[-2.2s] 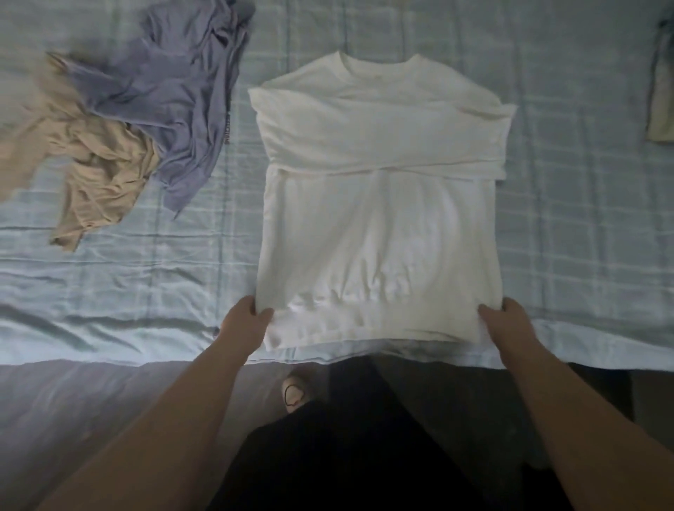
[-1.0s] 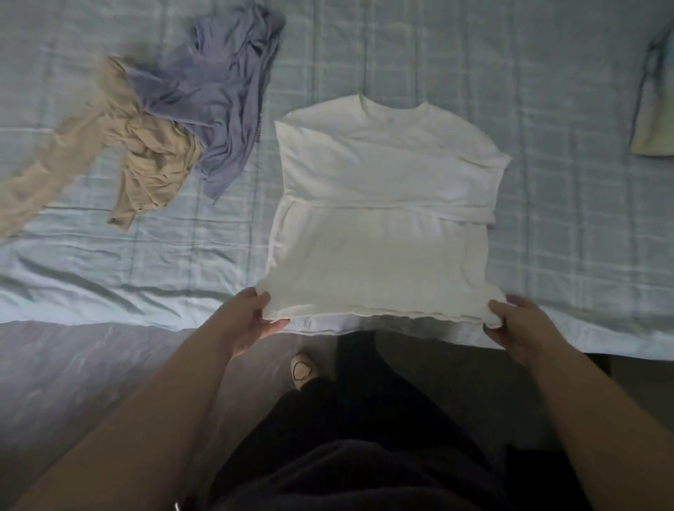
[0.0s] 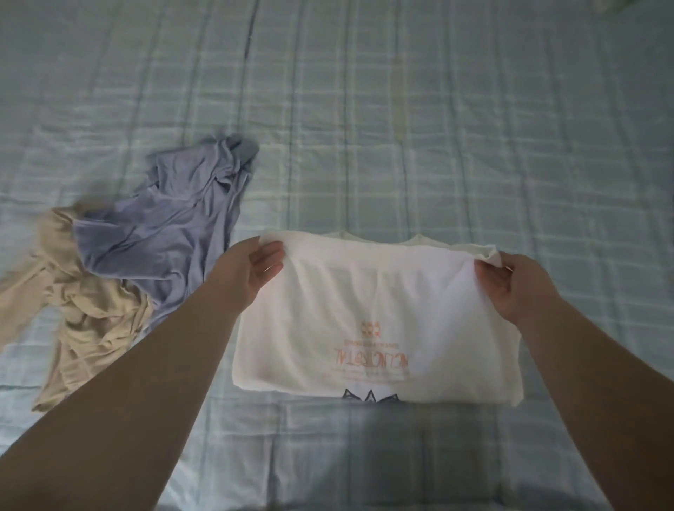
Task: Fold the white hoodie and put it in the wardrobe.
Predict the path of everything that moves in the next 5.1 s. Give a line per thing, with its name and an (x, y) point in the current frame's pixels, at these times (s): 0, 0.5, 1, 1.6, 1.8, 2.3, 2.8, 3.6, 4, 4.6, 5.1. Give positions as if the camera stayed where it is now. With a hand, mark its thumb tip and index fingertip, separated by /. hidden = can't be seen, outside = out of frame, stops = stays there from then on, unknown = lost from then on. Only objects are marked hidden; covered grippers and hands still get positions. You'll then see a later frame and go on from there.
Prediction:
white sweatshirt with mandala print: (377, 319) (376, 313) (378, 311) (378, 311) (379, 295) (378, 295) (377, 304) (312, 300) (306, 304) stops
left hand: (262, 242)/(269, 241) (290, 243)/(279, 225) (322, 349)/(315, 315) (330, 359)/(322, 324) (397, 341)/(400, 320) (536, 306)/(486, 275) (513, 299)/(489, 272) (260, 263)/(280, 230) (238, 284)/(227, 259) (288, 357)/(290, 325) (284, 392)/(287, 327)
right hand: (494, 258)/(488, 254) (480, 254)/(494, 238) (457, 352)/(471, 321) (478, 362)/(482, 336) (520, 370)/(524, 352) (502, 377)/(513, 370) (498, 377)/(512, 365) (242, 362)/(261, 314) (241, 345)/(257, 323) (323, 353)/(332, 320) (328, 390)/(333, 331)

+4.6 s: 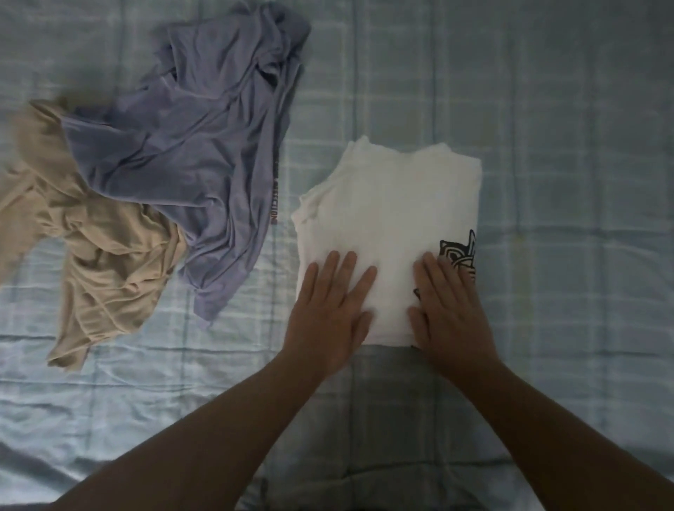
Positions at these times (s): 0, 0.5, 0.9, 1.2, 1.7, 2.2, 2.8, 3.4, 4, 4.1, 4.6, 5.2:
white sweatshirt with mandala print: (390, 242) (390, 242) (389, 240) (390, 279) (403, 240) (400, 207) (396, 218) (422, 244) hidden hidden hidden hidden
left hand: (368, 307)/(368, 268) (361, 346)/(365, 270) (329, 319)/(363, 260) (335, 376)/(362, 306) (340, 220)/(341, 220) (339, 188)/(311, 174) (330, 199)/(302, 214) (328, 233)/(325, 247) unknown
right hand: (412, 303)/(420, 263) (414, 345)/(422, 275) (439, 328)/(428, 269) (444, 380)/(429, 316) (491, 262)/(460, 244) (504, 151)/(480, 171) (465, 206)/(477, 212) (531, 201)/(499, 206) unknown

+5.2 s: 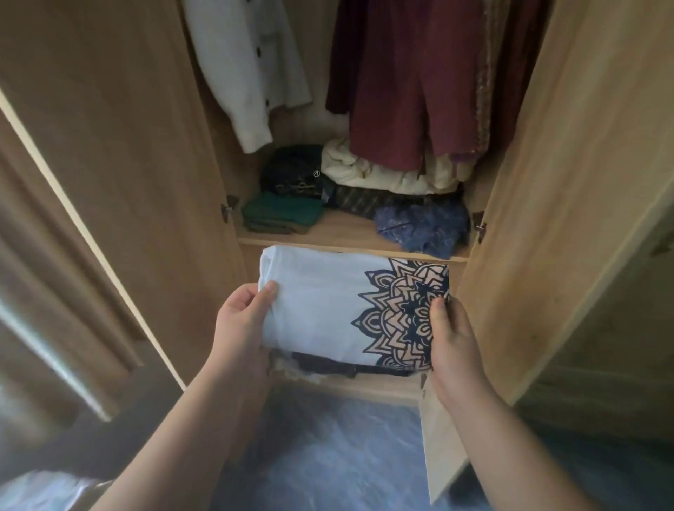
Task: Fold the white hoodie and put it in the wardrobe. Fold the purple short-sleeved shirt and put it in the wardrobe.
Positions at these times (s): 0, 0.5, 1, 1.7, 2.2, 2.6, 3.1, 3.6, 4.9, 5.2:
white sweatshirt with mandala print: (355, 310) (343, 226) (350, 229) (348, 227) (348, 227) (348, 227) hidden hidden hidden hidden
left hand: (276, 285)/(275, 301) (300, 203)/(301, 216) (319, 215)/(314, 224) (342, 219)/(339, 208) (363, 219)/(365, 203) (470, 362)/(489, 337) outside unknown
right hand: (436, 298)/(424, 293) (390, 216)/(389, 217) (383, 218)/(385, 224) (363, 222)/(379, 214) (390, 223)/(402, 211) (498, 398)/(535, 377) unknown

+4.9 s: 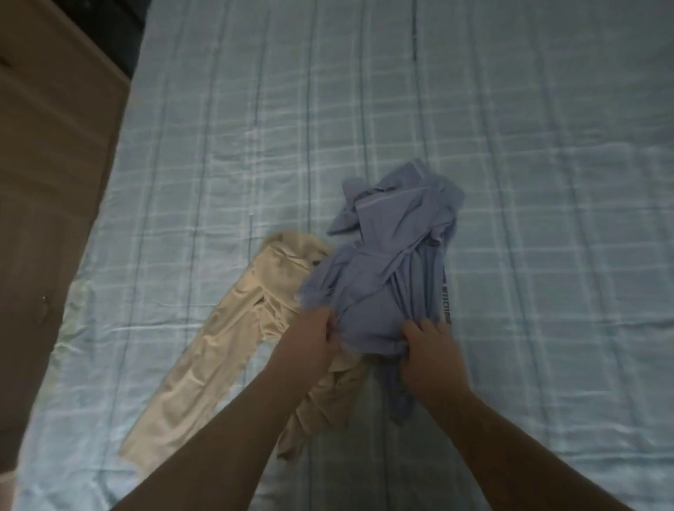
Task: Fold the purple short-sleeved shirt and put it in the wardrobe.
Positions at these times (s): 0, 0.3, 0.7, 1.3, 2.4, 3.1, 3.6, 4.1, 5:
purple short-sleeved polo shirt: (388, 274) (393, 341) (388, 405) (398, 401) outside hidden hidden hidden hidden
left hand: (332, 329)/(329, 331) (337, 437)/(335, 402) outside outside unknown
right hand: (412, 359)/(408, 346) (424, 451)/(423, 437) outside (389, 432)/(394, 416) unknown

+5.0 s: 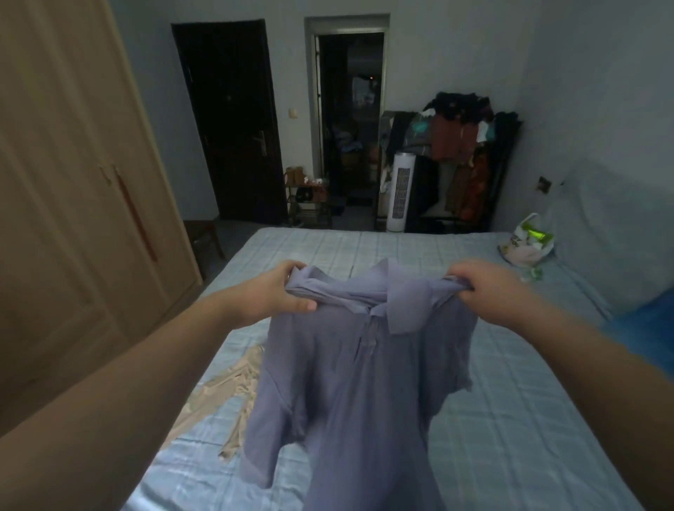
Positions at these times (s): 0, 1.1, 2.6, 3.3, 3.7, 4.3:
purple short-sleeved polo shirt: (363, 379) outside (433, 401) (430, 406) (410, 392) (404, 384)
left hand: (321, 306)/(312, 271) (281, 340)/(284, 342) (383, 333)/(381, 336) (385, 344)/(380, 343) (349, 357)/(348, 349) (326, 365)/(326, 368)
right hand: (459, 292)/(449, 292) (604, 394)/(604, 399) (475, 344)/(479, 349) (467, 355)/(474, 356) (414, 350)/(413, 347) (359, 371)/(361, 358)

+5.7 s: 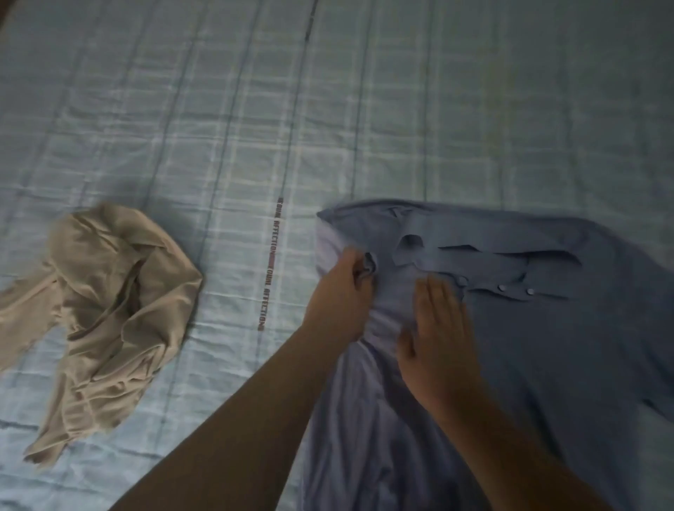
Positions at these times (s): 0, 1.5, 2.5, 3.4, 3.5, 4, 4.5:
purple short-sleeved polo shirt: (495, 363) (537, 372) (474, 345) (443, 385) (440, 391) stops
left hand: (366, 272)/(371, 271) (588, 300)/(579, 259) outside/(670, 308) (509, 319)/(521, 276) (505, 318)/(523, 274) (513, 344)/(521, 303) outside/(377, 496)
right hand: (408, 331)/(426, 285) outside outside (576, 344)/(556, 316) (593, 351)/(581, 318) (541, 359)/(554, 321) outside

